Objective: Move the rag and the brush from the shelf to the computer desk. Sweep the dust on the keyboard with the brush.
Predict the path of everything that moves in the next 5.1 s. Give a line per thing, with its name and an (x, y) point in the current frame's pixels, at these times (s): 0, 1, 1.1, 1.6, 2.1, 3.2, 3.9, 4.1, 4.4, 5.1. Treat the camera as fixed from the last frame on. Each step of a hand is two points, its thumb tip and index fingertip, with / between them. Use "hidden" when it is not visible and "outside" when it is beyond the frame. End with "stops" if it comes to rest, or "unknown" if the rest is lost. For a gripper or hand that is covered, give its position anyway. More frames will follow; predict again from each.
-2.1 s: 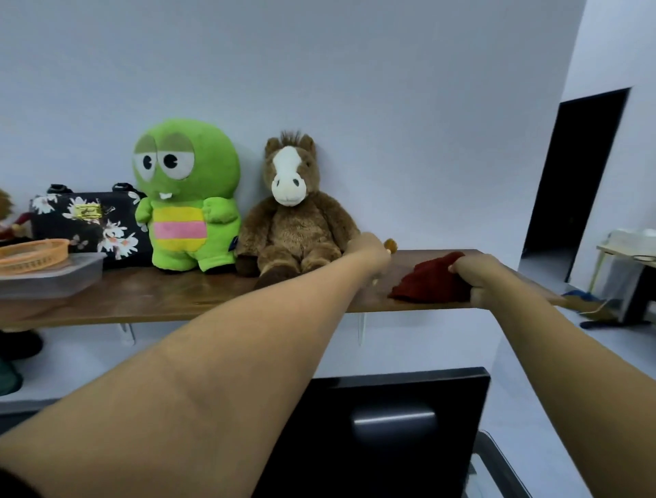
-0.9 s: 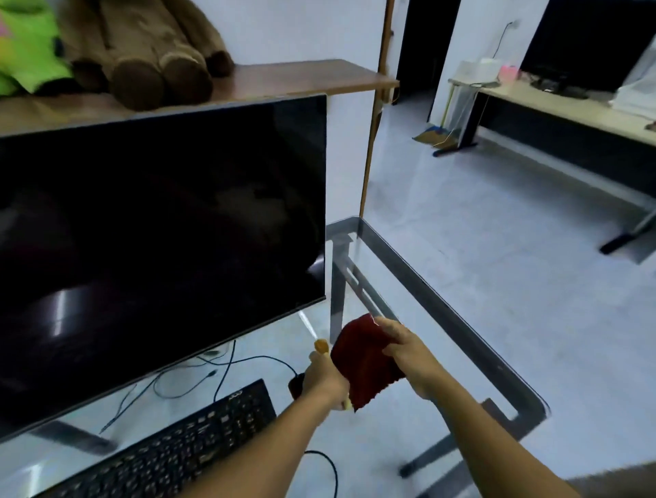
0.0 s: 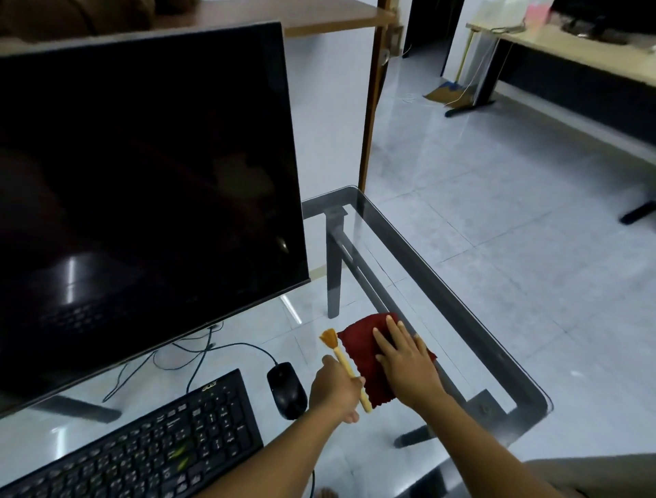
small yellow-handled brush: (346, 370) (150, 398) (134, 424) (64, 478) (52, 491) outside outside outside outside outside
left hand: (361, 376)/(341, 369) outside outside outside outside outside outside outside outside outside
right hand: (378, 351)/(377, 324) (175, 407)/(155, 393) (148, 421)/(135, 412) (71, 482)/(57, 480) (57, 491)/(41, 495) outside outside outside outside outside

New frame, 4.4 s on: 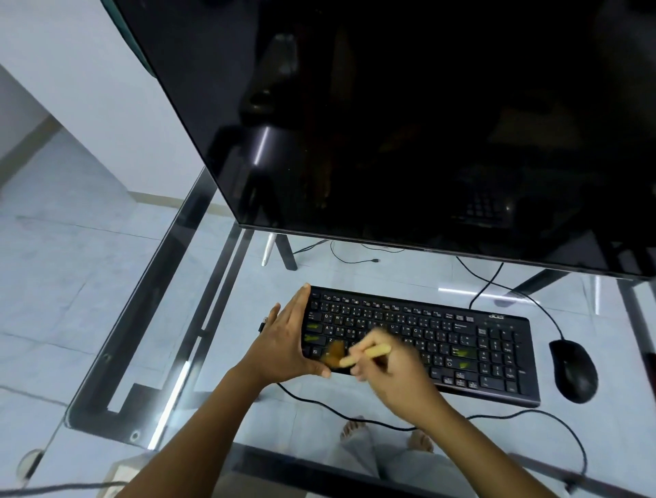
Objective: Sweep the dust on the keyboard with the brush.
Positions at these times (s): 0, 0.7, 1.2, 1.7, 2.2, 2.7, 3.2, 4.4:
small yellow-handled brush: (358, 355) (383, 313) (397, 286) (445, 309) (463, 332) (488, 325) (541, 325) (587, 368)
left hand: (338, 373)/(307, 284) (339, 375)/(311, 285) (346, 366)/(313, 284) (390, 370)/(363, 286) (405, 376)/(389, 292) (421, 381)/(408, 294) (460, 383)/(452, 295) (469, 396)/(464, 305)
right hand: (363, 349)/(359, 352) (379, 307)/(380, 314) (390, 287)/(391, 288) (442, 306)/(444, 311) (462, 328)/(463, 333) (488, 316)/(486, 323) (538, 319)/(539, 324) (587, 362)/(582, 364)

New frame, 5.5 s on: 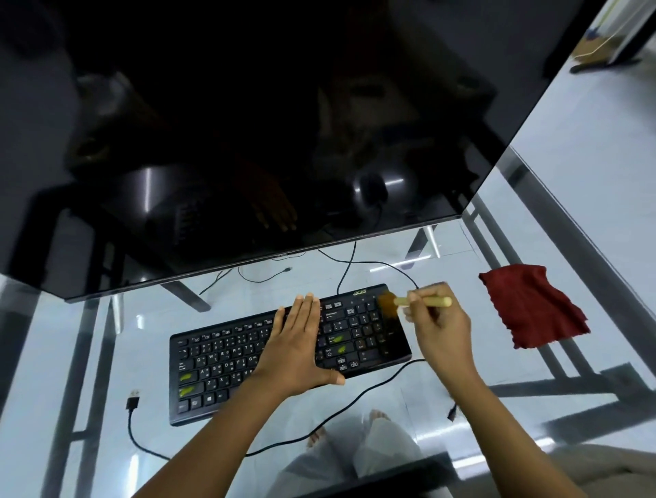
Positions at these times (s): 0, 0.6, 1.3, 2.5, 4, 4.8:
small yellow-handled brush: (414, 302) (381, 314) (397, 301) (302, 320) (226, 340) (198, 316)
left hand: (349, 376)/(315, 293) (340, 373)/(310, 299) (332, 374)/(295, 299) (233, 396)/(173, 348) (226, 407)/(160, 365) (226, 404)/(159, 364)
right hand: (412, 295)/(412, 300) (386, 301)/(382, 308) (395, 301)/(395, 299) (298, 317)/(296, 319) (223, 329)/(222, 336) (193, 315)/(191, 322)

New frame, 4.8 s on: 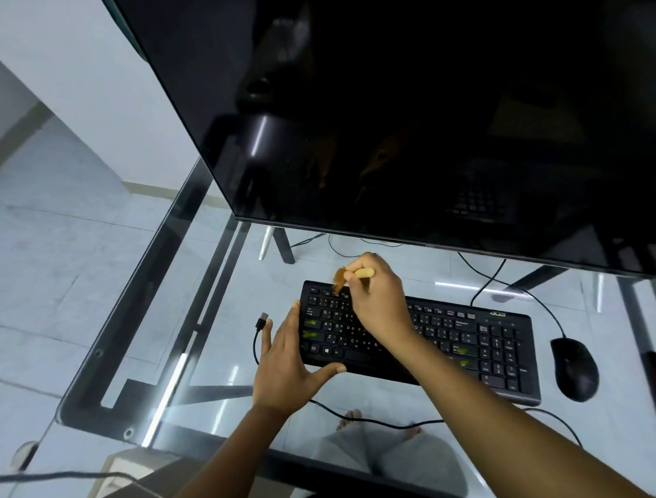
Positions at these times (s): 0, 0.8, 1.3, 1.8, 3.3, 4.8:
small yellow-handled brush: (354, 275) (404, 307) (418, 304) (427, 335) (544, 370) (529, 316)
left hand: (348, 364)/(298, 302) (348, 361)/(300, 300) (344, 355)/(303, 300) (416, 369)/(386, 288) (489, 395)/(475, 305) (463, 390)/(441, 301)
right hand: (349, 273)/(347, 279) (404, 303)/(402, 307) (416, 301)/(415, 302) (429, 324)/(428, 326) (554, 363)/(549, 362) (530, 321)/(527, 316)

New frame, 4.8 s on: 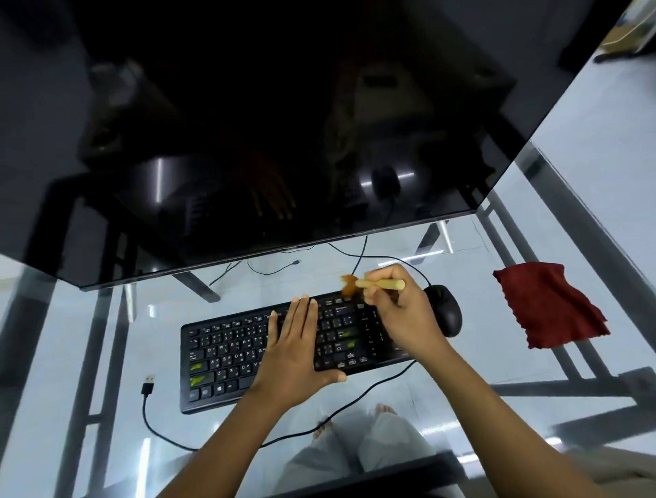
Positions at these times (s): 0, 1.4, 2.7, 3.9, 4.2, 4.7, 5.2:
small yellow-handled brush: (373, 284) (262, 347) (205, 312) (298, 360) (297, 318) (359, 306) (398, 327)
left hand: (350, 372)/(312, 296) (278, 380)/(229, 333) (228, 400)/(173, 359) (267, 378)/(215, 326) (297, 373)/(254, 307) (341, 358)/(303, 290) (375, 363)/(344, 288)
right hand: (376, 288)/(370, 285) (259, 333)/(261, 339) (199, 310)/(201, 316) (299, 347)/(296, 353) (300, 311)/(293, 314) (364, 296)/(360, 302) (405, 317)/(400, 323)

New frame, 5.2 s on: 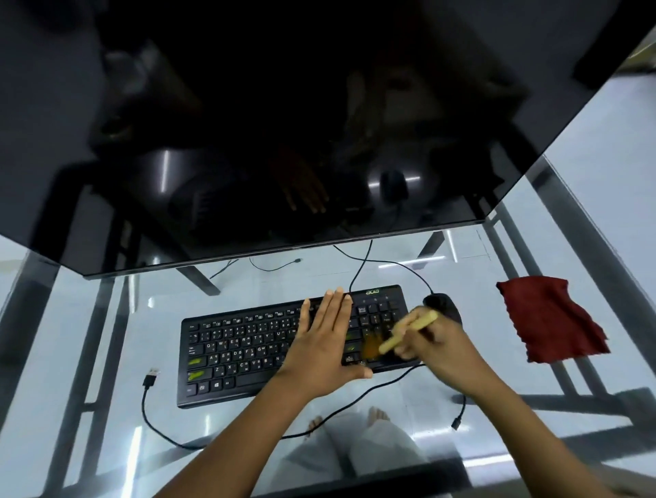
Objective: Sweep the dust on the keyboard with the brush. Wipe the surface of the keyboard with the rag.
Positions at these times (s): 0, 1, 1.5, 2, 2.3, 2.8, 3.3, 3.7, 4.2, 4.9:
dark red rag: (550, 319) (550, 319) (548, 317) (430, 298) (378, 330) (358, 344) (360, 330) (363, 321) (398, 313) (376, 343)
small yellow-handled brush: (400, 335) (494, 311) (492, 324) stops
left hand: (375, 368)/(347, 291) (488, 328)/(470, 269) (430, 324)/(396, 283) (344, 361)/(293, 294) (335, 377)/(293, 298) (334, 377)/(299, 301) stops
right hand: (407, 325)/(402, 331) (498, 326)/(504, 324) (521, 304)/(527, 289) (434, 294)/(423, 279) (356, 343)/(343, 334) (330, 368)/(315, 349) (348, 340)/(330, 313) (344, 325)/(330, 301) (371, 292)/(366, 289) (360, 346)/(347, 335)

